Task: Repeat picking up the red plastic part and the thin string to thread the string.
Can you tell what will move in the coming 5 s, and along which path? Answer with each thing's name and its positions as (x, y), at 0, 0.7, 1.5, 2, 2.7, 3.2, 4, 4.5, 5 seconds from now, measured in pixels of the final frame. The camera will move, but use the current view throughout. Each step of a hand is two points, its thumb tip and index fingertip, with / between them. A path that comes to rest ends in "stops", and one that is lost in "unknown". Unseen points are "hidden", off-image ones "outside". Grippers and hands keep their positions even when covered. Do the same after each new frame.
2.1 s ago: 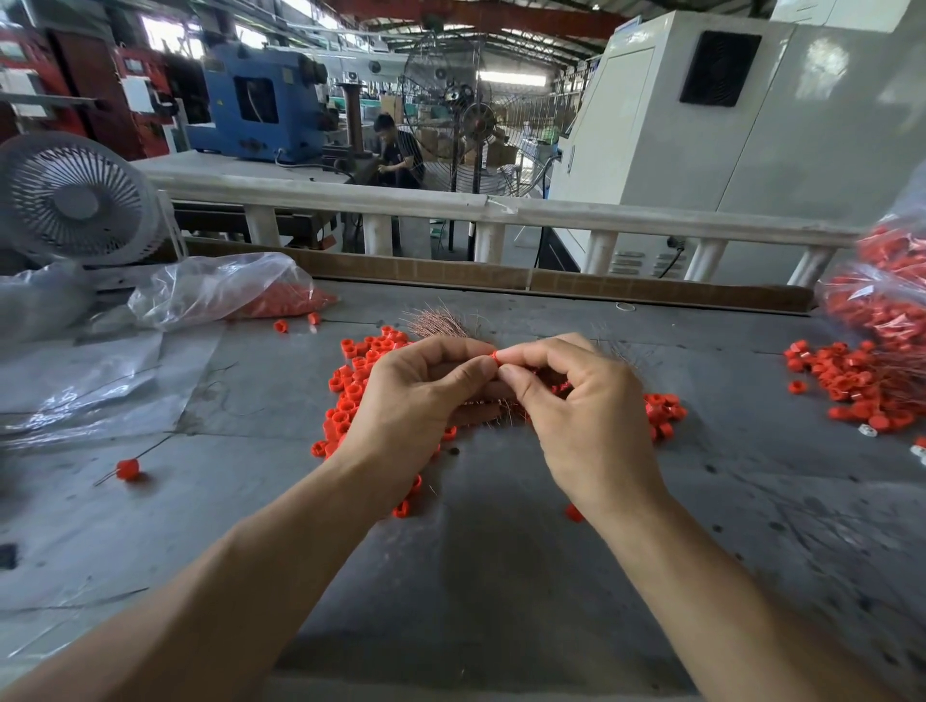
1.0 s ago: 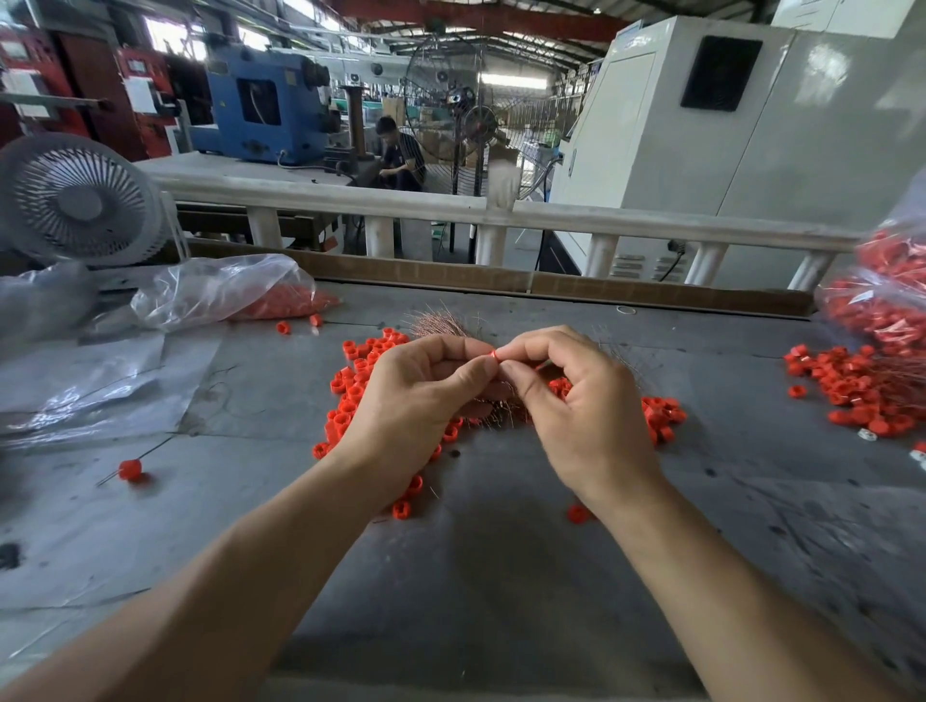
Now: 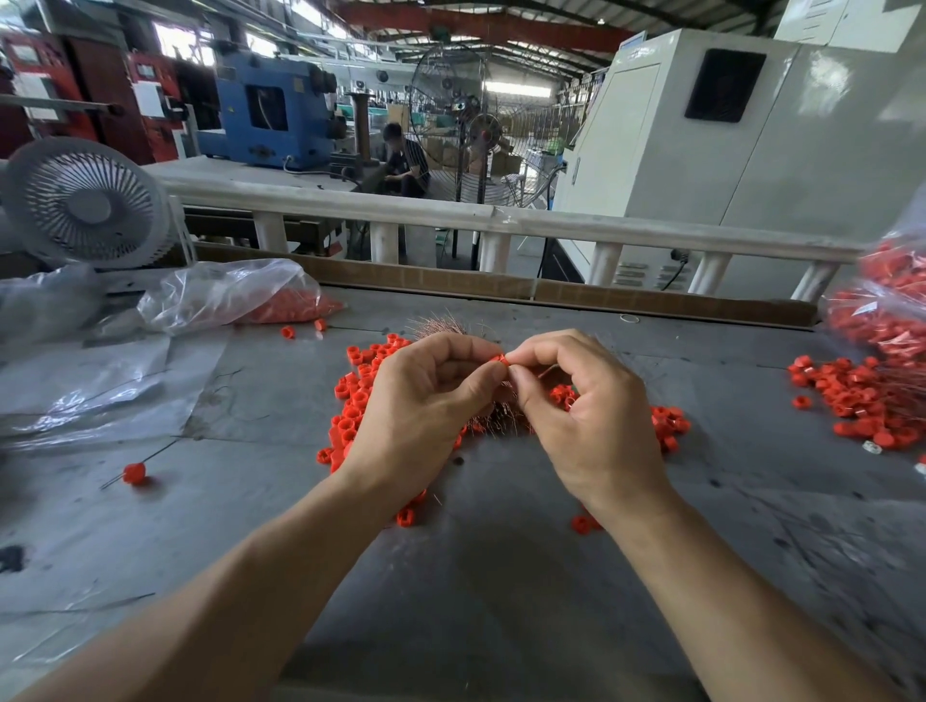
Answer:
red plastic cap with thin wire: (502, 359) (498, 358) (497, 366) (490, 366) (495, 394) (506, 410) hidden hidden hidden
left hand: (498, 370)/(502, 358) (490, 367)/(502, 369) (480, 361)/(505, 390) (481, 356)/(493, 363) (452, 346)/(456, 357) (408, 355)/(431, 381) (431, 369)/(435, 384) (450, 402)/(445, 386) (460, 393)/(464, 393)
right hand: (515, 370)/(511, 368) (499, 373)/(503, 364) (500, 371)/(507, 369) (491, 375)/(502, 367) (489, 402)/(489, 385) (507, 417)/(499, 405) (645, 401)/(652, 400) (551, 406)/(561, 411) (510, 417)/(525, 418)

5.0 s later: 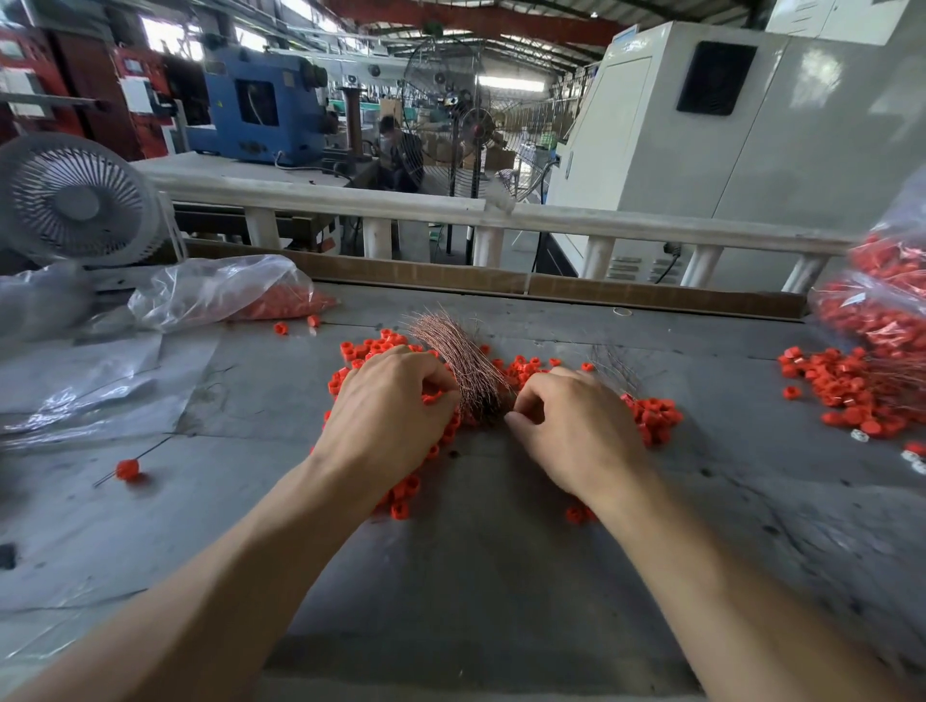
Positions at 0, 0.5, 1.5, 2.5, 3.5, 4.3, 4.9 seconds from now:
red plastic cap: hidden hidden hidden hidden (416, 389) (480, 367) (484, 360)
left hand: (454, 387)/(458, 387) (488, 384)/(499, 376) (494, 359)/(491, 363) (482, 350)/(473, 349) (444, 393)/(438, 391) (475, 386)/(487, 355) (472, 369)/(494, 350)
right hand: (504, 410)/(519, 411) (501, 374)/(512, 376) (502, 359)/(492, 379) (497, 369)/(490, 375) (504, 372)/(500, 381) (503, 371)/(499, 376) (506, 368)/(499, 371)

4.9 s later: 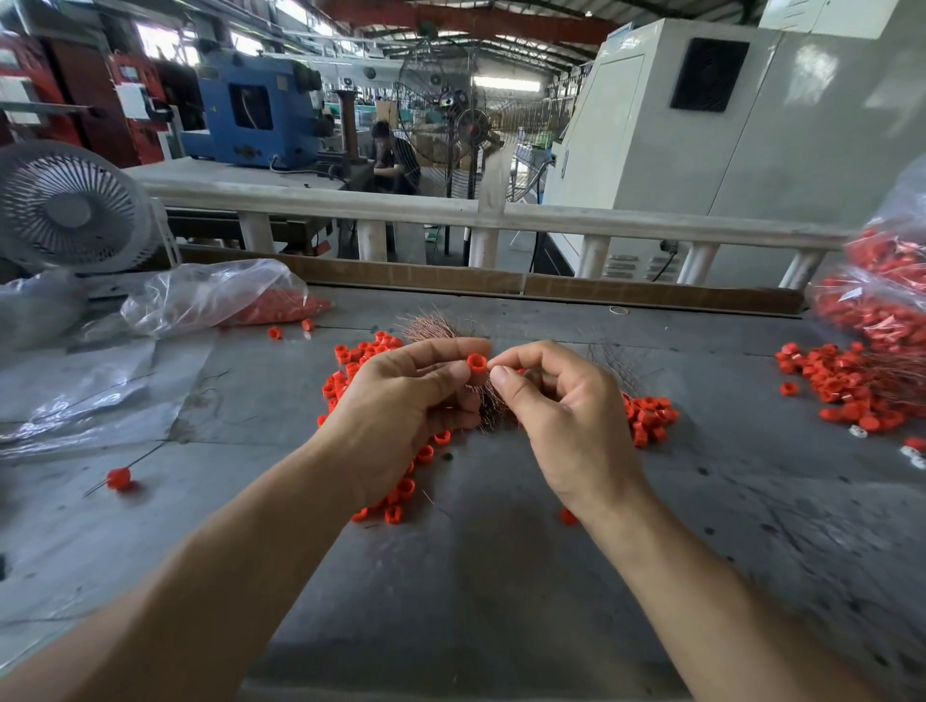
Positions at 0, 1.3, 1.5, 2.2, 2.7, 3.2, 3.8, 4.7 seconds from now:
right hand: (498, 369)/(491, 372) (499, 375)/(498, 387) (502, 368)/(498, 382) (504, 379)/(489, 358) (560, 396)/(559, 404) (532, 417)/(549, 429) (554, 397)/(551, 400) (514, 375)/(497, 354)

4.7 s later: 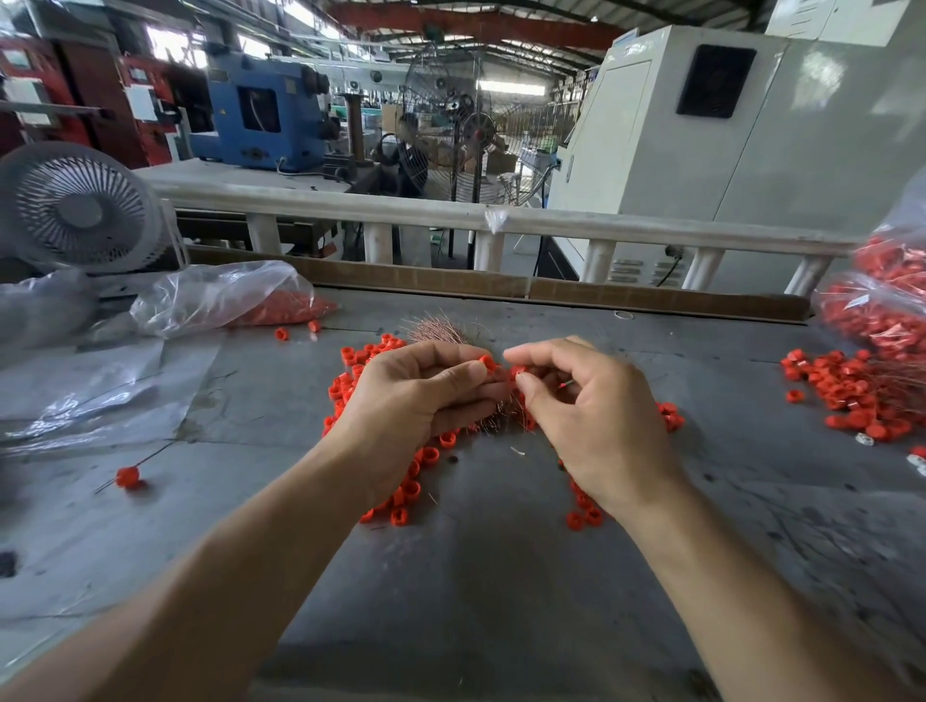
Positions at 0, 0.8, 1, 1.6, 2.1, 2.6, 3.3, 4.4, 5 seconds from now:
right hand: (521, 379)/(505, 358) (510, 375)/(505, 351) (509, 371)/(506, 345) (509, 383)/(499, 356) (502, 372)/(495, 347) (511, 366)/(504, 339) (509, 371)/(502, 354) (505, 370)/(496, 355) (501, 370)/(500, 366)

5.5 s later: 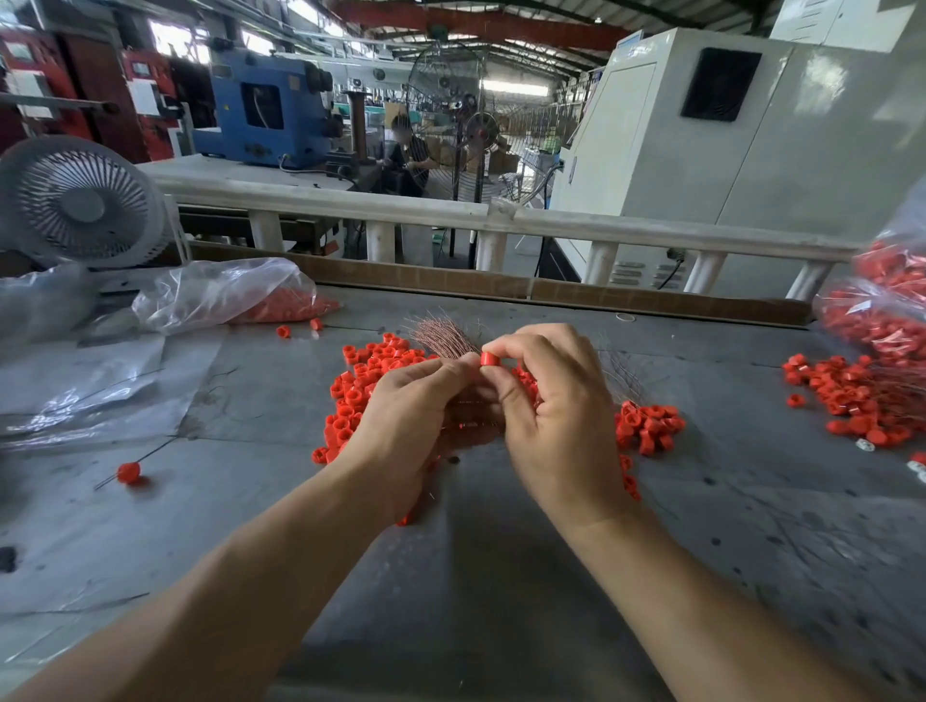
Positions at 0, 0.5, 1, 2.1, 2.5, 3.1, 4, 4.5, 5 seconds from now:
red plastic cap: (489, 359) (484, 386) (483, 394) hidden hidden hidden hidden hidden hidden
thin copper wire string: hidden hidden hidden hidden hidden hidden (498, 366) (505, 385) (495, 367)
left hand: (475, 358)/(497, 381) (478, 346)/(494, 352) (440, 337)/(444, 353) (439, 387)/(441, 398) (445, 403)/(442, 386) (473, 398)/(475, 400) (483, 388)/(507, 369) (498, 371)/(509, 369) (492, 369)/(485, 369)
right hand: (498, 362)/(497, 355) (468, 388)/(482, 375) (470, 401)/(471, 384) (640, 398)/(648, 404) (590, 380)/(593, 381) (524, 401)/(530, 411) (497, 372)/(511, 377) (513, 395)/(480, 340) (499, 377)/(497, 378)

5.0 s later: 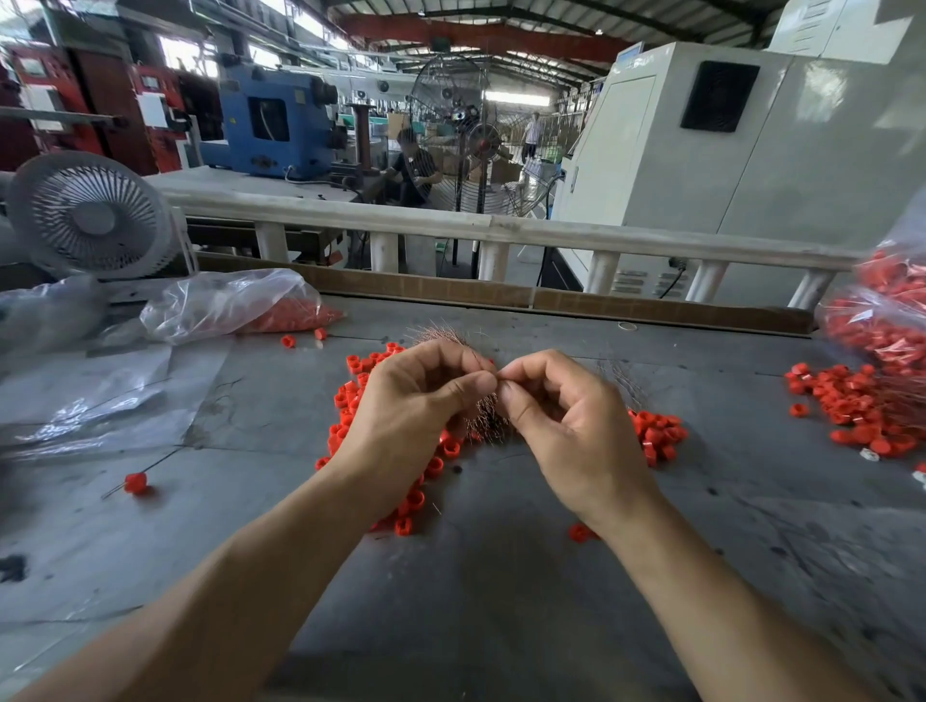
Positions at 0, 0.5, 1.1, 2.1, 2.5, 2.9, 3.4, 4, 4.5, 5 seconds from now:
red plastic cap: hidden hidden hidden hidden hidden (474, 387) (479, 360) (485, 368) (492, 371) (492, 365)
left hand: (495, 380)/(487, 380) (484, 374)/(481, 373) (459, 432)/(437, 423) (443, 421)/(439, 414) (469, 447)/(453, 424) (476, 401)/(477, 383) (484, 382)/(480, 352) (497, 389)/(501, 353) (496, 388)/(503, 358) (491, 385)/(488, 359)
right hand: (502, 388)/(499, 389) (492, 384)/(487, 384) (513, 384)/(510, 385) (515, 385)/(510, 390) (513, 388)/(508, 393) (514, 386)/(511, 387) (518, 375)/(514, 378) (517, 375)/(512, 379) (511, 380)/(504, 383) (510, 379)/(506, 382)

